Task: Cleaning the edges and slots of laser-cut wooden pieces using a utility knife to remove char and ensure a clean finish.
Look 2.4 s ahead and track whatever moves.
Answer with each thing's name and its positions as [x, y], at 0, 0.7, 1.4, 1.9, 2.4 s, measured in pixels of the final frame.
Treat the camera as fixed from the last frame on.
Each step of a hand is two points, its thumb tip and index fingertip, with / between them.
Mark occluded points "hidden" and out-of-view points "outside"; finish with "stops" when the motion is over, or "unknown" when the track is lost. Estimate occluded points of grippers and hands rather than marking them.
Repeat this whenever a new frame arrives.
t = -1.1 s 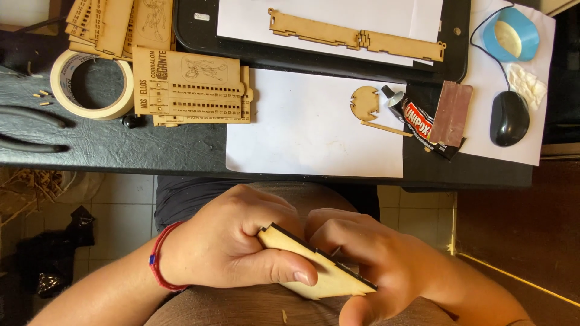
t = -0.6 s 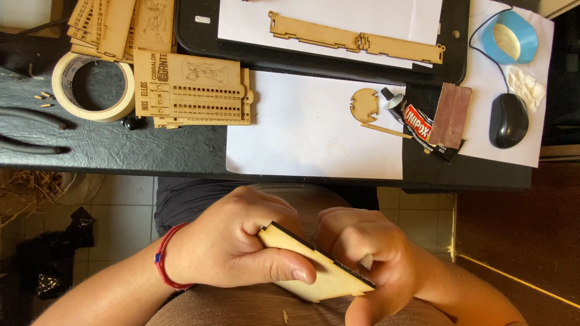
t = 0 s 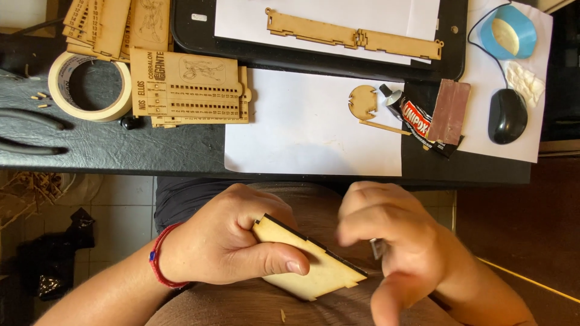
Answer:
flat wooden panel with tabs: [308, 263] [298, 245] [333, 186] [334, 172] [303, 199]
yellow utility knife: [377, 247] [388, 227] [380, 220] [359, 219] [364, 219]
left hand: [304, 269]/[287, 248] [307, 241]/[314, 225] [285, 212]/[266, 223] [275, 208]/[277, 152] [248, 188]/[281, 169]
right hand: [382, 322]/[343, 244] [358, 255]/[365, 230] [369, 207]/[372, 225] [358, 200]/[357, 221] [361, 185]/[355, 210]

